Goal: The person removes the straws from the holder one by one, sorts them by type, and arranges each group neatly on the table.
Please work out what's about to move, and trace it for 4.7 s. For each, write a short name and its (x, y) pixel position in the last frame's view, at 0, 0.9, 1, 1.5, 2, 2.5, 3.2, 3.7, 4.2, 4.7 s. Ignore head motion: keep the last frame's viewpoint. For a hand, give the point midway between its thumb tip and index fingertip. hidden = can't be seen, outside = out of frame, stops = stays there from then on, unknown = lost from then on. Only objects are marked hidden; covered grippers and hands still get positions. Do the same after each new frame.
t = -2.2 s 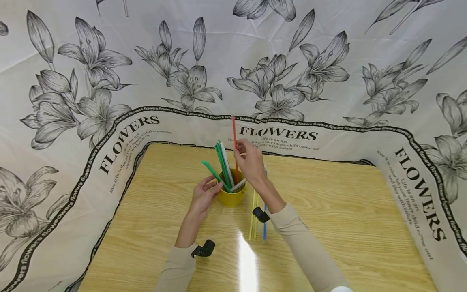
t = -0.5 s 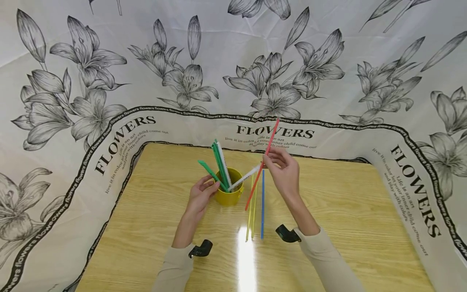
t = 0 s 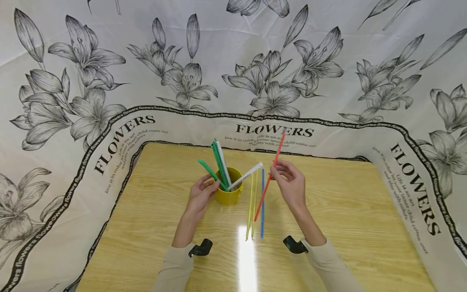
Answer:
red straw: (270, 175) (273, 192) (273, 193) (269, 195) (265, 196) (264, 196) (261, 199) stops
right hand: (279, 166) (281, 180) (281, 180) (277, 182) (273, 182) (273, 182) (267, 184) (268, 185) (268, 176) (259, 175)

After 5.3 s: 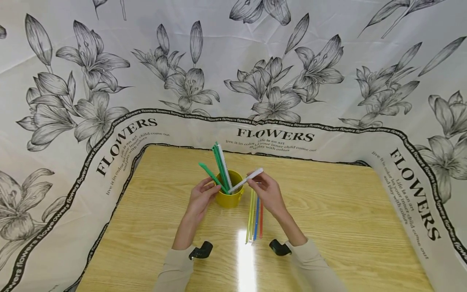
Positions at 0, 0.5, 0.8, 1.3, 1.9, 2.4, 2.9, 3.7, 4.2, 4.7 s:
white paper-wrapped straw: (246, 180) (254, 176) (261, 174) (275, 173) (287, 187) (293, 199) (292, 203) (290, 205) stops
right hand: (255, 177) (268, 169) (279, 165) (296, 160) (306, 169) (306, 178) (304, 183) (298, 186) stops

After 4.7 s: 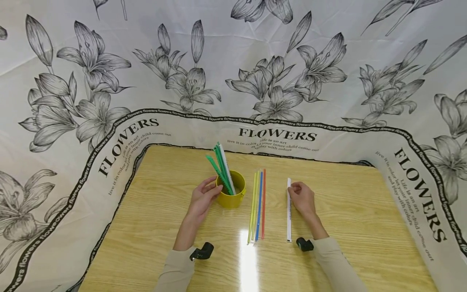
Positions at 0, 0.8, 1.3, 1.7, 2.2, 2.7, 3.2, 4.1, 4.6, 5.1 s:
green wrapped straw: (219, 174) (219, 174) (219, 174) (219, 174) (219, 174) (219, 174) (218, 171) (216, 174) (218, 174) (233, 166)
right hand: (297, 186) (290, 176) (280, 171) (269, 168) (252, 167) (238, 169) (228, 173) (224, 177) (228, 178) (240, 167)

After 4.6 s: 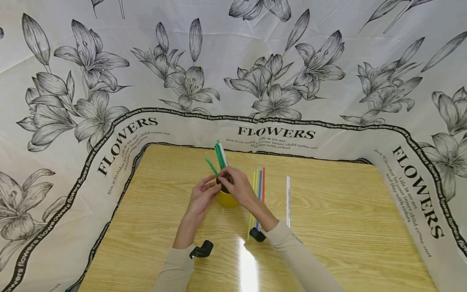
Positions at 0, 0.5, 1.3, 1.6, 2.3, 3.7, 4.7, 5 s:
green wrapped straw: (217, 173) (232, 165) (258, 156) (262, 159) (275, 170) (295, 194) (293, 202) (292, 203)
right hand: (227, 177) (239, 166) (269, 148) (275, 149) (285, 162) (304, 184) (300, 192) (300, 193)

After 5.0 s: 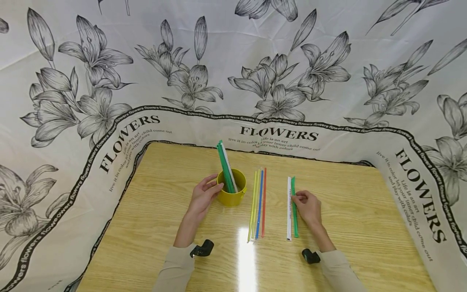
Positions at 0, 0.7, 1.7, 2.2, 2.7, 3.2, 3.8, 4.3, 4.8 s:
white paper-wrapped straw: (229, 168) (229, 168) (229, 168) (229, 168) (229, 168) (229, 168) (228, 165) (239, 164) (250, 160)
right hand: (301, 195) (300, 185) (277, 171) (263, 167) (248, 165) (238, 164) (235, 165) (244, 161) (259, 154)

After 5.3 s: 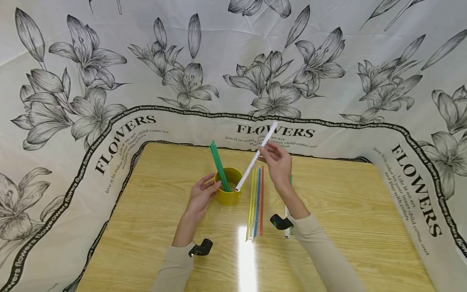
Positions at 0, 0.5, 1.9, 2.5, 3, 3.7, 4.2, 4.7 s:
white paper-wrapped straw: (256, 157) (266, 164) (291, 195) (298, 199) (298, 204) stops
right hand: (269, 146) (277, 153) (299, 178) (305, 185) (305, 189) (303, 192) (303, 184) (297, 175)

